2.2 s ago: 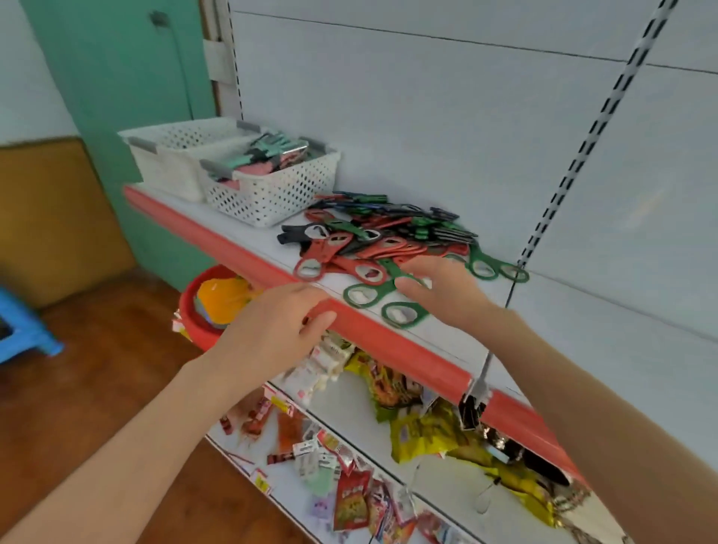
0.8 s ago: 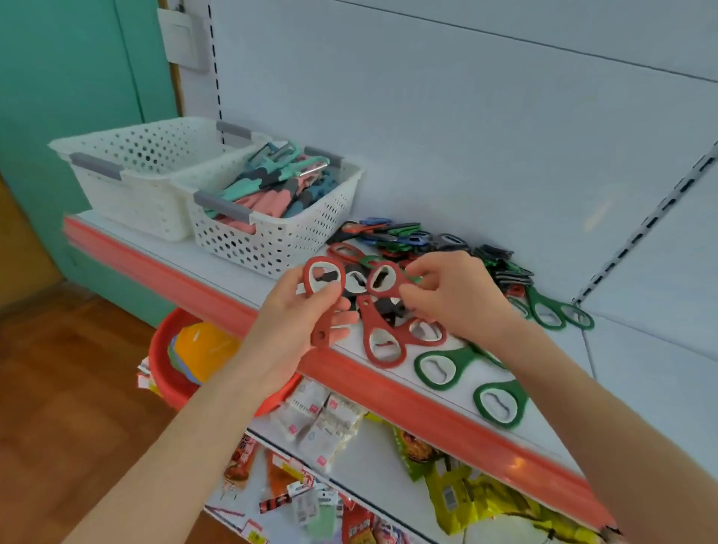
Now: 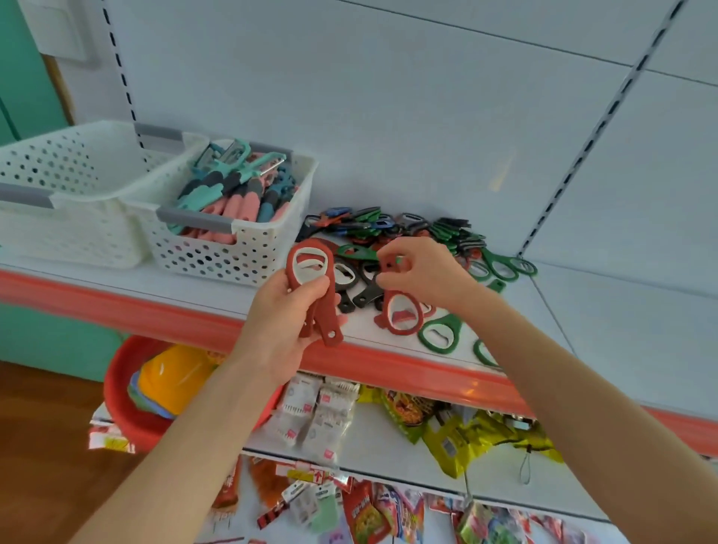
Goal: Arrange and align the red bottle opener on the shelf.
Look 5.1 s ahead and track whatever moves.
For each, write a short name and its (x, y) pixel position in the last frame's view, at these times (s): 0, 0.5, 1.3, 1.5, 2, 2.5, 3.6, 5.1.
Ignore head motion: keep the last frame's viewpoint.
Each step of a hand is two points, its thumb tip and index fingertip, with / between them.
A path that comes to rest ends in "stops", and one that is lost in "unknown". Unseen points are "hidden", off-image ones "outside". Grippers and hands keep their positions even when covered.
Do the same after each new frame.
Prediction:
stack of red bottle openers: (315, 286) (369, 267) (389, 266) (376, 271) (415, 277) (344, 285) (353, 289) (404, 278)
left hand: (328, 276)/(334, 269) (365, 244)/(368, 229) (395, 247)/(388, 222) (391, 252)/(378, 223) (419, 238)/(403, 235) (354, 262)/(348, 228) (353, 243)/(362, 237) (418, 244)/(414, 245)
right hand: (377, 274)/(375, 259) (413, 272)/(409, 275) (440, 247)/(449, 265) (426, 264)/(452, 269) (431, 251)/(428, 248) (400, 312)/(423, 295) (403, 326)/(436, 318) (433, 237)/(432, 236)

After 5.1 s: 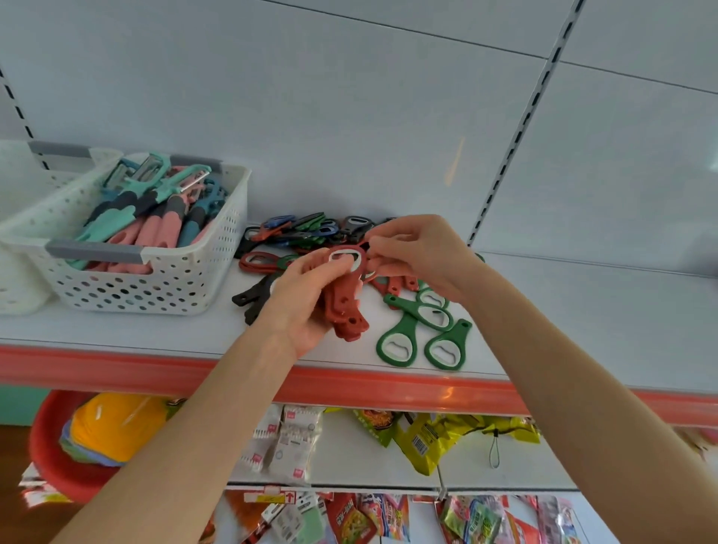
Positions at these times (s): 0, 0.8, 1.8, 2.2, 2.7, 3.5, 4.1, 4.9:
stack of red bottle openers: (346, 289) (362, 309) (635, 317) (640, 310) (628, 317) (650, 302) outside outside
left hand: (354, 254)/(354, 253) (350, 241)/(355, 269) (626, 319)/(627, 298) (627, 308)/(606, 268) (611, 313)/(586, 287) (633, 295)/(625, 286) outside outside
right hand: (371, 244)/(369, 243) (406, 289)/(413, 307) (635, 336)/(622, 299) (636, 327)/(628, 287) (631, 333)/(619, 302) (667, 321)/(660, 304) outside outside

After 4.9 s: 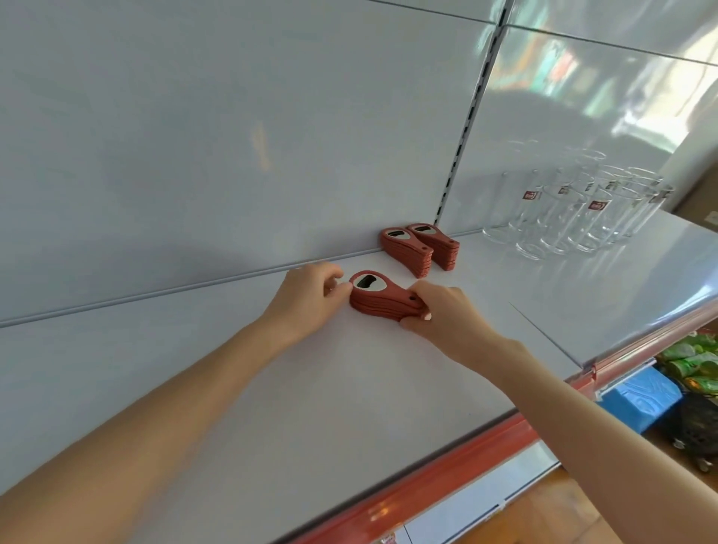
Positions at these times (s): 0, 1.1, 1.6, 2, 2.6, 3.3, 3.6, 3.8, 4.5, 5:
stack of red bottle openers: (385, 297) (375, 253) (377, 254) (377, 254) (367, 259) hidden hidden hidden hidden hidden
left hand: (347, 279)/(342, 272) (317, 304)/(305, 300) (316, 304)/(307, 297) (320, 305)/(308, 295) (280, 314)/(267, 295) unknown
right hand: (400, 314)/(406, 304) (380, 275)/(396, 268) (386, 276)/(397, 263) (387, 277)/(399, 271) (333, 281)/(342, 258) unknown

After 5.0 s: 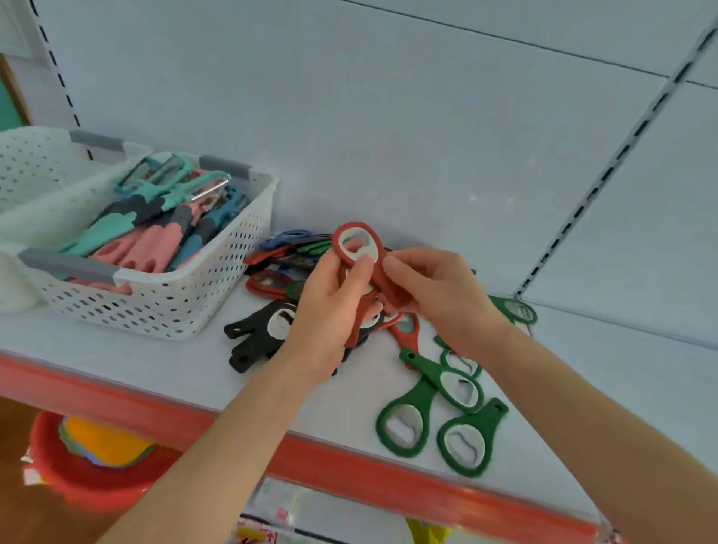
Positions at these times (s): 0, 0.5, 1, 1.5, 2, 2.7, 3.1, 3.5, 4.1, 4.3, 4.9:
stack of red bottle openers: (366, 264) (360, 299) (360, 314) (396, 317) (377, 321) (323, 315) (408, 300) (375, 299) (383, 297) (383, 303) (391, 303)
left hand: (370, 255)/(383, 246) (365, 277)/(359, 240) (361, 273)/(376, 257) (401, 287)/(393, 253) (387, 274)/(372, 254) (331, 283)/(321, 250) (419, 265)/(399, 257) (384, 270)/(370, 242) (394, 268)/(383, 239) (389, 267)/(380, 245) (397, 265)/(389, 244)
right hand: (385, 264)/(372, 280) (394, 330)/(424, 341) (415, 358)/(451, 347) (433, 300)/(435, 305) (488, 314)/(486, 324) (392, 300)/(396, 302) (432, 256)/(431, 257) (426, 272)/(428, 253) (453, 296)/(450, 288) (450, 294)/(448, 284) (457, 298)/(457, 286)

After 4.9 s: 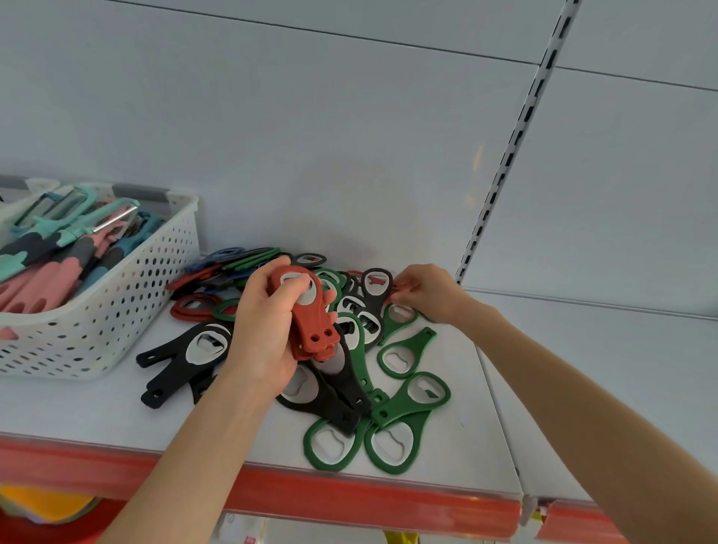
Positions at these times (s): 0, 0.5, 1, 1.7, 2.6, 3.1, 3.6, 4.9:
stack of red bottle openers: (307, 311) (327, 301) (313, 294) (312, 295) (326, 323) (494, 294) (631, 365) (621, 361)
left hand: (308, 272)/(300, 252) (324, 247)/(317, 245) (318, 269)/(299, 235) (317, 254)/(302, 246) (326, 264)/(322, 270) (492, 266)/(458, 241) (642, 374)/(629, 343) (607, 358)/(579, 313)
right hand: (392, 295)/(393, 284) (420, 250)/(415, 246) (390, 287)/(385, 277) (341, 291)/(335, 289) (356, 318)/(344, 319) (486, 332)/(487, 314) (647, 379)/(624, 345) (651, 383)/(627, 340)

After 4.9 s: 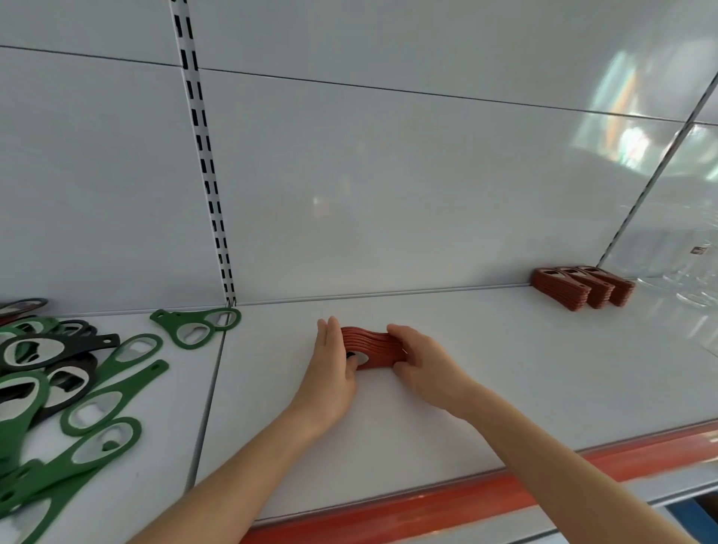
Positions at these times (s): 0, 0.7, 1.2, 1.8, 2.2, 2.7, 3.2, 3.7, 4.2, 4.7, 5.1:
stack of red bottle openers: (372, 348) (372, 347) (483, 313) (506, 335) (522, 333) (545, 294) (537, 286) (542, 286) (539, 286) (549, 287) (549, 287)
left hand: (352, 349)/(332, 309) (329, 356)/(341, 303) (462, 294)/(461, 305) (482, 316)/(480, 323) (485, 312)/(476, 327) (513, 324)/(482, 323) (509, 325)/(479, 323) (514, 325)/(482, 323) (508, 325)/(479, 320) (510, 320)/(484, 297) (328, 370)/(300, 363)
right hand: (399, 363)/(386, 325) (405, 363)/(389, 335) (519, 324)/(496, 322) (526, 346)/(518, 331) (543, 346)/(541, 336) (558, 308)/(563, 307) (550, 301)/(557, 297) (562, 286)/(553, 287) (555, 304)/(552, 285) (553, 290)/(549, 290) (377, 306)/(365, 284)

